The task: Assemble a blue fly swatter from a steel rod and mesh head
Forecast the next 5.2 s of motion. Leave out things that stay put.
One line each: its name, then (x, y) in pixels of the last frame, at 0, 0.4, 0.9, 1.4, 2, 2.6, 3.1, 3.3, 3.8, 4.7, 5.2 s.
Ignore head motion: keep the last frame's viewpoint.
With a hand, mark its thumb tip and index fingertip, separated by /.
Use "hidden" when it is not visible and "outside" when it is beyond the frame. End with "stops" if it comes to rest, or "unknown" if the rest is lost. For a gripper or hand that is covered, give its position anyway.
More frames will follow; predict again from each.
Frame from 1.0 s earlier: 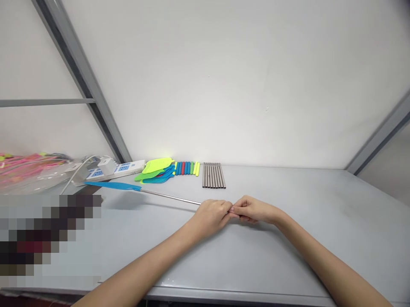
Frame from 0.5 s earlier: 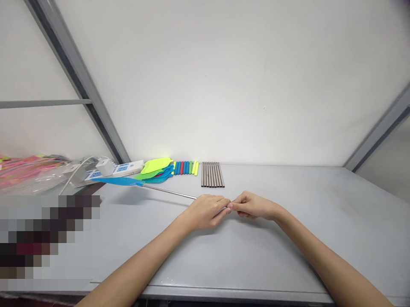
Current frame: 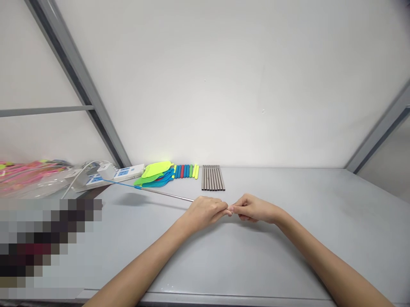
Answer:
blue fly swatter with steel rod: (181, 198) (181, 196) (179, 200) (174, 208) (176, 213) (177, 209) (171, 211) (170, 212) (179, 212) (182, 200) (184, 200)
left hand: (229, 212)/(222, 214) (229, 211)/(215, 212) (228, 213)/(215, 214) (226, 215)/(219, 218) (228, 223)/(223, 227) (230, 219)/(231, 218) (224, 219)/(224, 218) (223, 220)/(225, 219) (228, 222)/(231, 223) (225, 214)/(225, 212) (220, 213)/(223, 215)
right hand: (233, 212)/(242, 221) (233, 209)/(242, 222) (235, 211)/(244, 223) (237, 215)/(241, 225) (238, 221)/(245, 231) (244, 216)/(247, 228) (246, 214)/(254, 226) (246, 216)/(254, 227) (240, 223)/(242, 235) (234, 213)/(238, 222) (234, 215)/(242, 226)

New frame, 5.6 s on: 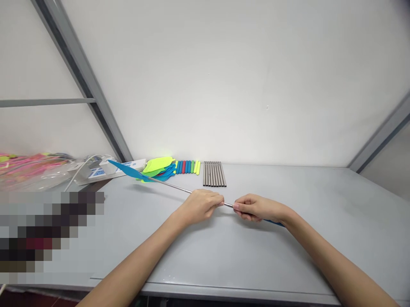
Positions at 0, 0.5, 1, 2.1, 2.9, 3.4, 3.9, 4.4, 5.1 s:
blue fly swatter with steel rod: (190, 192) (185, 193) (185, 191) (185, 201) stops
left hand: (217, 203)/(218, 208) (211, 202)/(215, 208) (212, 200)/(212, 208) (225, 213)/(225, 217) (227, 215)/(226, 219) (229, 216)/(226, 218) (228, 215)/(227, 220) (228, 213)/(223, 217) (230, 213)/(223, 217)
right hand: (235, 207)/(244, 217) (238, 208)/(247, 218) (238, 207)/(243, 217) (230, 212)/(230, 223) (232, 213)/(233, 225) (230, 212)/(237, 223) (230, 211)/(232, 224) (231, 210)/(234, 224) (232, 210)/(242, 224)

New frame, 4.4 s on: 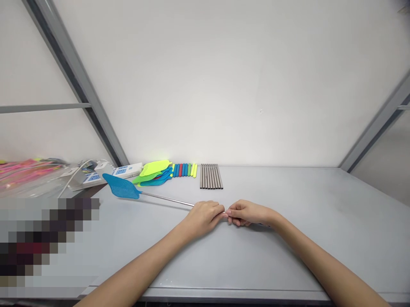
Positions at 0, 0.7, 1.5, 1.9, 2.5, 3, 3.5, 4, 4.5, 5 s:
blue fly swatter with steel rod: (183, 204) (185, 205) (186, 205) (185, 202) (184, 193) (183, 192) (181, 191) (178, 190) (178, 196) (179, 197)
left hand: (225, 215)/(220, 219) (227, 215)/(220, 219) (226, 215)/(218, 219) (225, 213)/(218, 217) (218, 210)/(209, 209) (217, 207)/(208, 207) (212, 203)/(203, 204) (208, 202)/(200, 203) (211, 206)/(203, 208) (220, 212)/(214, 211)
right hand: (227, 212)/(231, 225) (228, 212)/(239, 225) (230, 212)/(238, 224) (230, 212)/(239, 223) (228, 209)/(236, 218) (229, 208)/(237, 218) (231, 207)/(240, 216) (232, 206)/(241, 215) (231, 209)/(240, 219) (229, 209)/(239, 220)

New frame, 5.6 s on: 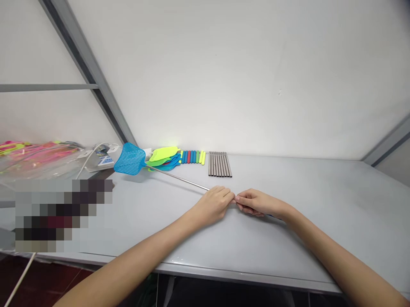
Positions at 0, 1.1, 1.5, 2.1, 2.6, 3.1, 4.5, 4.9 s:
blue fly swatter with steel rod: (192, 183) (190, 188) (191, 188) (193, 186) (191, 189) (193, 192) (193, 186) (194, 179)
left hand: (229, 202)/(230, 205) (229, 204)/(226, 207) (231, 204)/(227, 207) (232, 202)/(227, 205) (233, 203)/(229, 208) (234, 203)/(231, 209) (231, 201)/(225, 206) (227, 196)/(215, 200)
right hand: (236, 198)/(244, 211) (232, 202)/(239, 213) (234, 199)/(239, 213) (232, 199)/(238, 210) (232, 199)/(238, 212) (233, 199)/(238, 212) (231, 198)/(237, 210) (230, 194)/(236, 206)

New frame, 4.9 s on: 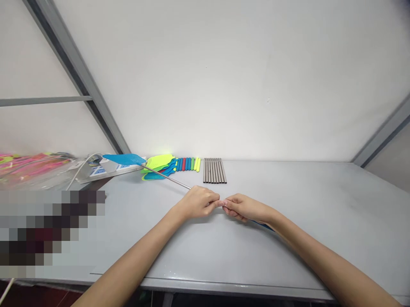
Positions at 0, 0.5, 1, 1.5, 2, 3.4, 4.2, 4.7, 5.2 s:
blue fly swatter with steel rod: (188, 188) (184, 187) (181, 186) (181, 183) (180, 182) (182, 174) (169, 192) stops
left hand: (222, 203)/(210, 208) (218, 199)/(207, 205) (219, 200)/(209, 202) (214, 194)/(206, 194) (213, 194)/(206, 194) (232, 205)/(232, 212) (223, 193)/(231, 216) (225, 196)/(230, 217) (226, 197)/(226, 218)
right hand: (223, 201)/(231, 213) (225, 201)/(234, 213) (229, 201)/(236, 213) (234, 199)/(236, 211) (236, 200)/(236, 209) (237, 193)/(241, 204) (233, 208)/(235, 220) stops

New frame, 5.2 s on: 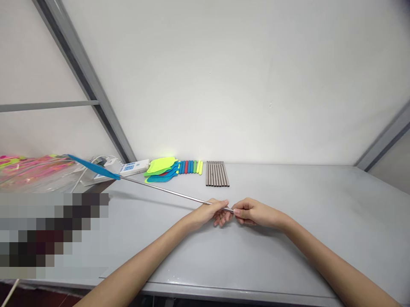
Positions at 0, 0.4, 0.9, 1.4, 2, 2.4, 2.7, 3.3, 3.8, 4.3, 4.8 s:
left hand: (230, 201)/(229, 222) (230, 201)/(227, 223) (229, 203)/(222, 224) (231, 203)/(223, 225) (231, 202)/(224, 223) (231, 202)/(222, 222) (232, 207)/(227, 221) (228, 201)/(214, 205) (229, 201)/(215, 207) (233, 204)/(224, 216) (242, 232)/(221, 230)
right hand: (233, 212)/(241, 225) (234, 215)/(237, 226) (232, 212)/(228, 225) (233, 217)/(236, 229) (231, 214)/(227, 226) (233, 209)/(229, 225) (234, 213)/(235, 226) (236, 210)/(244, 222) (240, 211)/(249, 222) stops

